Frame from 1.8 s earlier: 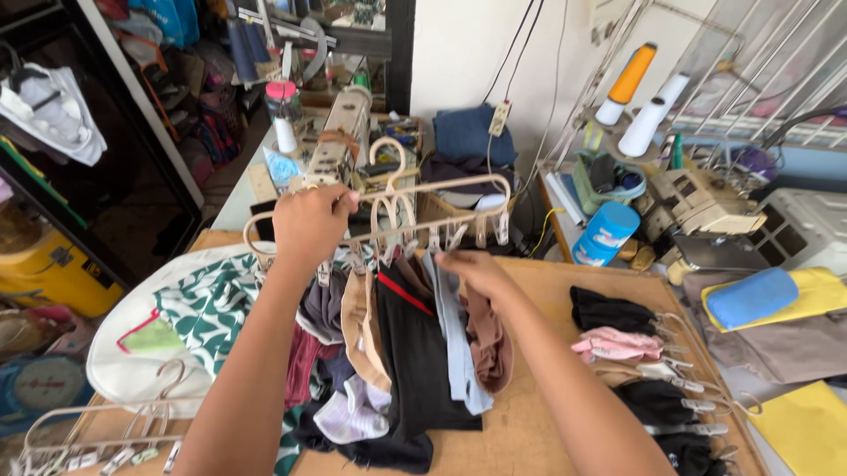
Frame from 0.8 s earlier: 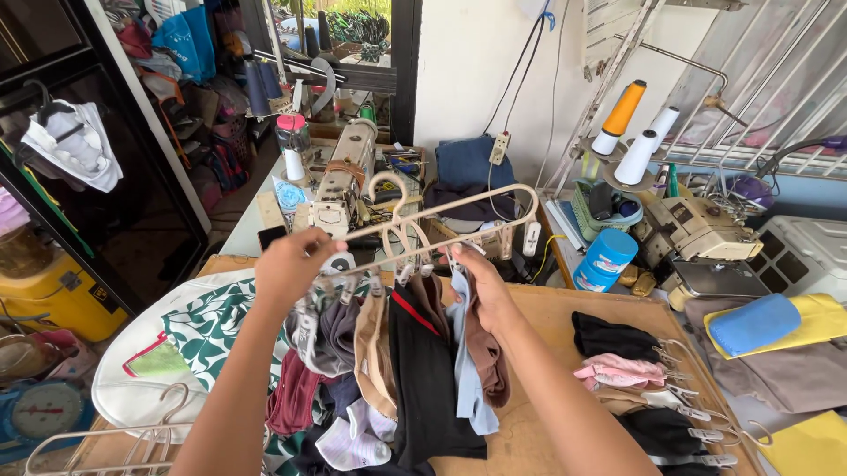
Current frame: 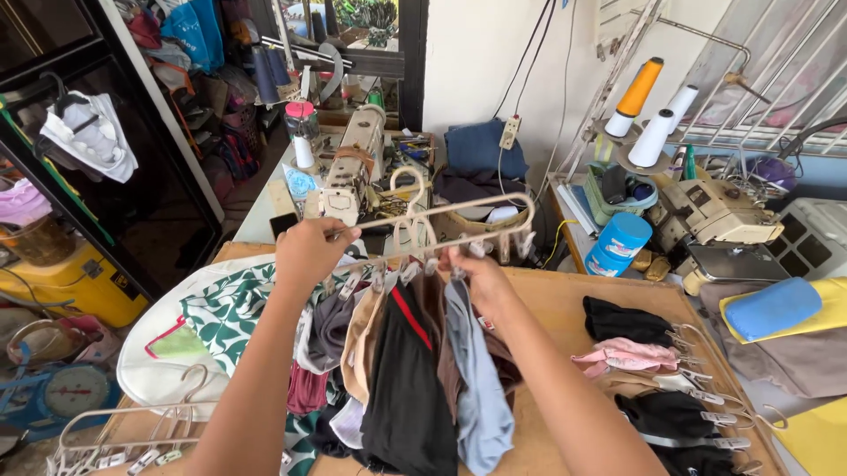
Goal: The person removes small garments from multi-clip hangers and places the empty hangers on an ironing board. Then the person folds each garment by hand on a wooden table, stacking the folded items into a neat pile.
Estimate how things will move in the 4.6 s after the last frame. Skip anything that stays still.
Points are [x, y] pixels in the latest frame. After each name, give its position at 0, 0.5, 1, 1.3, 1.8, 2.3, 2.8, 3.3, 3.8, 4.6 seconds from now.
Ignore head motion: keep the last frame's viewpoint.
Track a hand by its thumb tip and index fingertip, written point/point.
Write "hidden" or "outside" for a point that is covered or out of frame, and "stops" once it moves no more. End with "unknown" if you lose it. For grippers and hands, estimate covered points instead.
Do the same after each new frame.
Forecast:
beige multi-clip hanger: [413, 231] [426, 200] [446, 195] [445, 202] [459, 197] [478, 188] [495, 195] [517, 163] [536, 181] [520, 194]
light blue underwear: [479, 383] [504, 404] stops
brown underwear: [437, 324] [447, 312] [455, 341] stops
black boxers with red stripe: [408, 383] [423, 364] [433, 361] [435, 360] [442, 450] stops
beige underwear: [361, 344] [376, 327] [390, 327] [396, 331] [407, 332] [415, 335] [411, 404] stops
purple-grey underwear: [332, 324] [348, 299] [364, 302] [365, 310] [373, 310] [385, 310] [397, 305] [356, 385] stops
grey printed underwear: [306, 337] [319, 314] [327, 317] [329, 317] [334, 309] [341, 310] [361, 326] [383, 307] [396, 311] [379, 316]
sage green underwear: hidden hidden [342, 299] [346, 297] [352, 295] [363, 287] [376, 299] [420, 279] [428, 310] [432, 341]
left hand: [360, 235]/[346, 235] [353, 195]/[345, 198] [371, 196]/[362, 197] [377, 201]/[365, 202] [374, 207]/[371, 209] [379, 204]/[370, 197] [393, 215]/[398, 220] [437, 242]/[404, 198] [436, 266]/[436, 250] [396, 243]/[386, 229]
right hand: [450, 253]/[445, 256] [446, 236]/[437, 229] [462, 220]/[457, 218] [450, 228]/[446, 218] [447, 226]/[442, 223] [439, 231]/[441, 227] [438, 248]/[434, 234] [445, 237]/[460, 202] [468, 237]/[484, 223] [442, 232]/[448, 224]

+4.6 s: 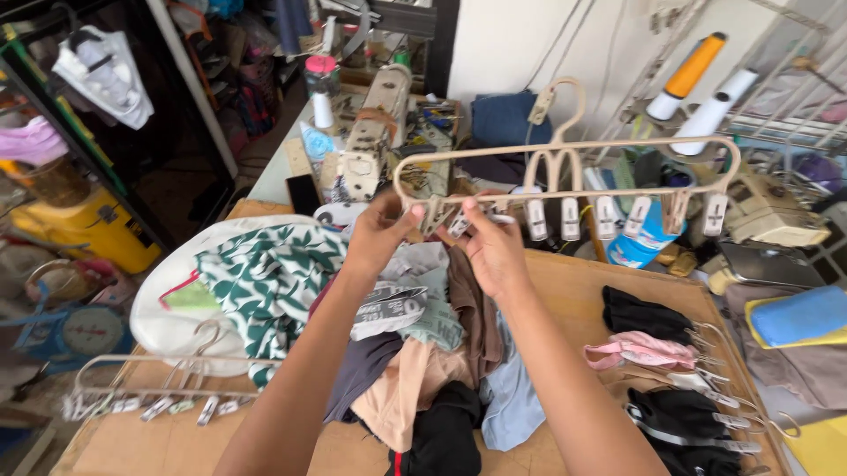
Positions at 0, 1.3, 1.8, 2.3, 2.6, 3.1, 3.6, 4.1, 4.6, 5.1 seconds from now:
beige multi-clip hanger: [556, 169] [299, 270] stops
beige multi-clip hanger: [744, 410] [744, 410] [744, 410] [761, 411] [753, 346] [613, 232] [463, 161] [453, 147] [432, 198] [426, 193]
pink garment: [642, 352] [642, 352] [642, 352] [642, 352] [630, 328] [528, 298] [408, 269] [405, 262] [383, 299] [381, 294]
tan and white socks: [635, 381] [635, 381] [635, 381] [635, 381] [630, 366] [562, 295] [470, 317] [464, 315] hidden hidden
black ankle socks: [644, 315] [644, 315] [644, 315] [644, 315] [610, 292] [505, 274] [362, 250] [367, 257] hidden hidden
black socks: [695, 456] [695, 456] [695, 456] [695, 456] [687, 459] [735, 331] [576, 258] [552, 226] [520, 300] [530, 379]
black socks with grey stripes: [675, 419] [675, 419] [675, 419] [675, 419] [657, 396] [632, 327] [498, 272] [485, 252] [461, 287] [465, 279]
left hand: [420, 212]/[409, 195] [443, 349]/[439, 280] [653, 435]/[676, 398] [623, 408]/[632, 392] [628, 383]/[623, 347] [578, 215]/[570, 208] [441, 141]/[426, 139] [435, 132]/[420, 134] [412, 186]/[401, 194] [405, 181]/[404, 179]
right hand: [471, 204]/[478, 196] [512, 321]/[515, 305] [708, 445]/[741, 445] [731, 465]/outside [742, 407]/[749, 418] [665, 265]/[688, 268] [575, 204]/[563, 195] [531, 180]/[529, 174] [512, 201]/[490, 213] [511, 190]/[487, 202]

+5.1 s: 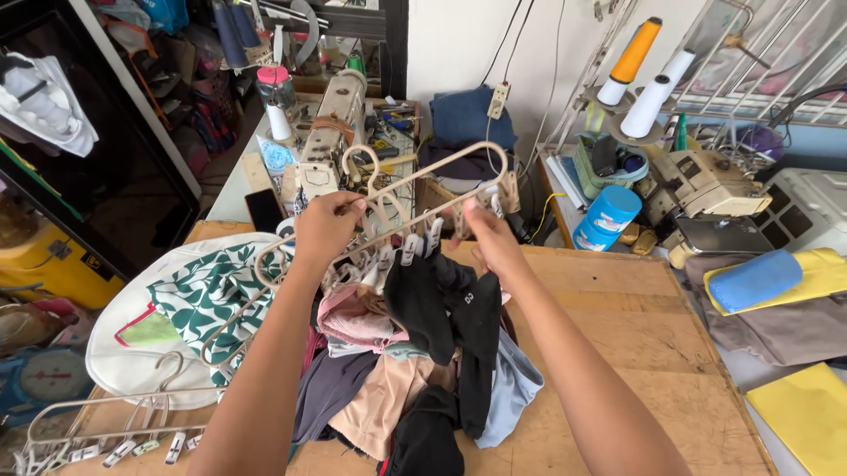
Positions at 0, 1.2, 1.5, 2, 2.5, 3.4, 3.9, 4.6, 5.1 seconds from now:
beige multi-clip hanger: [384, 216] [402, 213] [414, 210] [457, 200] [459, 204] [477, 178] [495, 170] [500, 132] [385, 201]
pink garment: [355, 317] [360, 317] [365, 317] [383, 308] [389, 307] [418, 294] [432, 298] [459, 301] [480, 280]
tan and white socks: hidden [383, 303] [392, 305] [424, 303] [429, 308] [457, 361] stops
black ankle socks: hidden hidden hidden [347, 284] [353, 287] [376, 306] [391, 308] [410, 294] [406, 391]
black socks with grey stripes: [423, 304] [476, 306] [487, 363] [487, 363] [487, 363] [487, 363] [487, 363] [487, 363] hidden
left hand: [363, 204]/[362, 202] [383, 201]/[380, 202] [395, 202]/[386, 200] [354, 205]/[353, 207] [353, 204]/[355, 211] [357, 181]/[362, 187] [373, 184]/[379, 194] [370, 171]/[386, 179] [268, 221]/[280, 232]
right hand: [468, 203]/[448, 216] [447, 238]/[442, 258] [447, 226]/[433, 236] [487, 216]/[474, 227] [468, 237]/[459, 243] [442, 227]/[438, 224] [430, 231]/[428, 226] [423, 216]/[416, 215] [399, 252]/[407, 277]

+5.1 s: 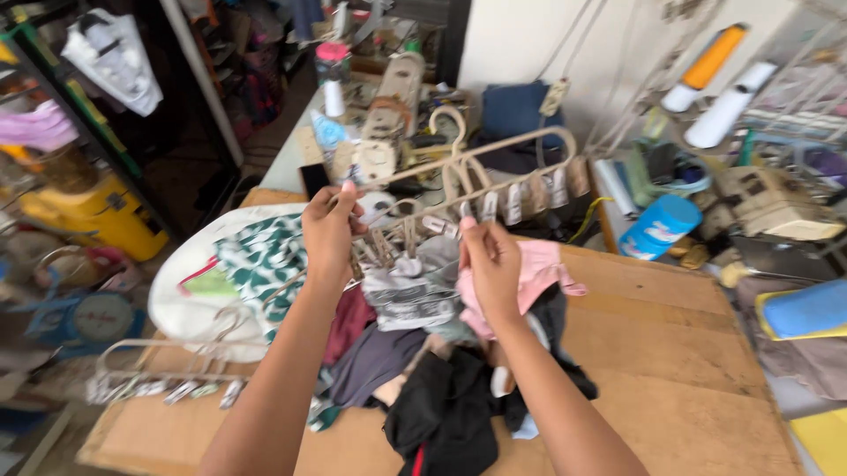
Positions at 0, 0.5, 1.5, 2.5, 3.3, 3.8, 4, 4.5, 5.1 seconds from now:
beige multi-clip hanger: [377, 249] [306, 277] [266, 219] outside outside outside outside outside hidden
beige multi-clip hanger: [461, 178] [355, 244] [288, 215] outside outside outside outside outside hidden
beige multi-clip hanger: [205, 360] [205, 360] [205, 360] outside outside outside outside outside hidden
left hand: [349, 185]/[357, 198] [273, 260]/[284, 272] [180, 235]/[189, 241] [35, 287]/[31, 272] outside outside outside [28, 260]/[35, 248] [367, 274]/[374, 246]
right hand: [470, 231]/[472, 258] [387, 230]/[389, 205] [328, 207]/[340, 203] [117, 267]/[136, 269] outside outside outside [16, 247]/[19, 243] [369, 250]/[378, 231]

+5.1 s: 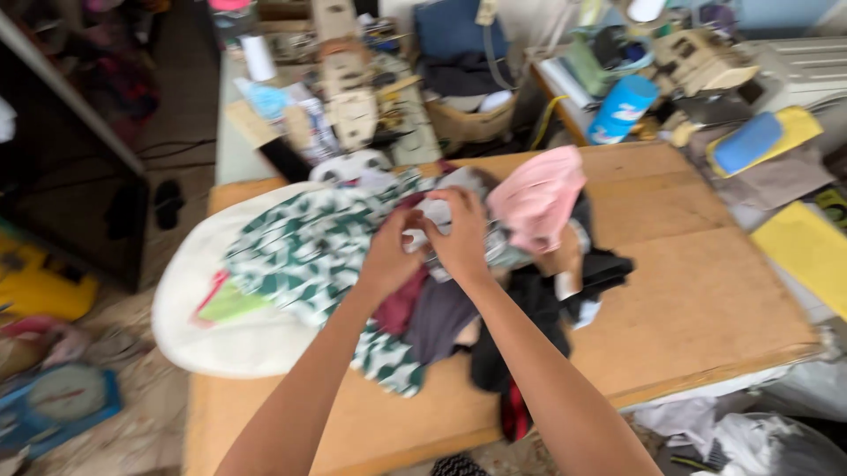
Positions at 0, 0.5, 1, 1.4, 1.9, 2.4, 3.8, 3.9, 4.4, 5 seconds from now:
pink garment: [537, 196] [540, 197] [549, 187] [604, 173] stops
black ankle socks: hidden [557, 237] [557, 237] [557, 237] [597, 225] [715, 169] [647, 171] [648, 169] [662, 191] [675, 204]
left hand: [428, 245]/[420, 213] [496, 259]/[506, 214] [505, 242]/[507, 203] [509, 213]/[504, 191] [533, 283]/[511, 276] [601, 171]/[592, 158] [581, 180]/[583, 176] [586, 167]/[588, 164] [613, 174]/[616, 186] [638, 209]/[629, 191]
right hand: [421, 219]/[426, 195] [544, 227]/[555, 198] [556, 220]/[563, 188] [563, 222]/[563, 208] [592, 199]/[583, 192] [664, 148]/[650, 145] [632, 164]/[610, 165] [629, 168]/[610, 166] [611, 168]/[597, 172] [647, 214]/[660, 202]

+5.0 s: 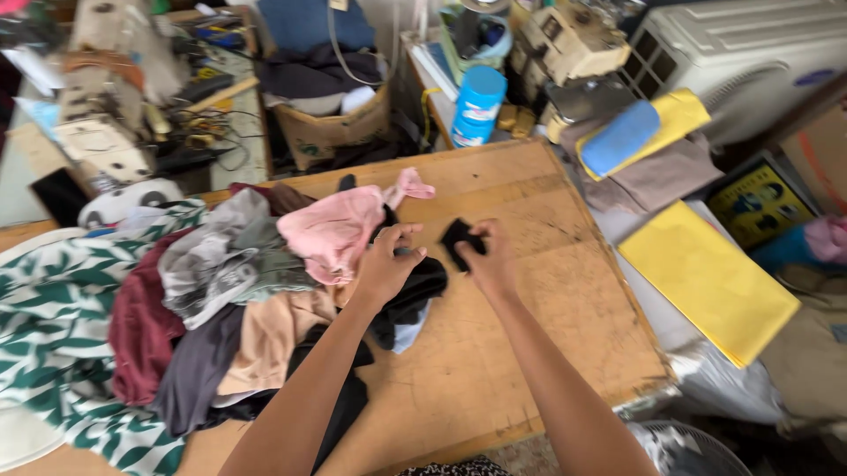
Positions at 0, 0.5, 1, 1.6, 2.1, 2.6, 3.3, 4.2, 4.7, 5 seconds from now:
black ankle socks: [462, 243] [545, 239] stops
black socks: [413, 291] [413, 291] [408, 261] [362, 241] [371, 243] [375, 250] [390, 243] [549, 245] [578, 249] [572, 231]
left hand: [424, 250]/[417, 228] [405, 255]/[403, 235] [402, 277]/[389, 251] [299, 260]/[299, 247] [319, 260]/[310, 240] [360, 251]/[358, 244] [355, 238]/[358, 236] [526, 257]/[523, 237] [569, 270]/[564, 239] [541, 262]/[537, 236]
right hand: [458, 248]/[473, 232] [486, 259]/[495, 234] [410, 232]/[403, 221] [424, 218]/[423, 212] [420, 274]/[414, 264] [367, 253]/[378, 243] [410, 210]/[388, 211] [539, 260]/[559, 249] [571, 266]/[584, 251] [561, 241]/[570, 228]

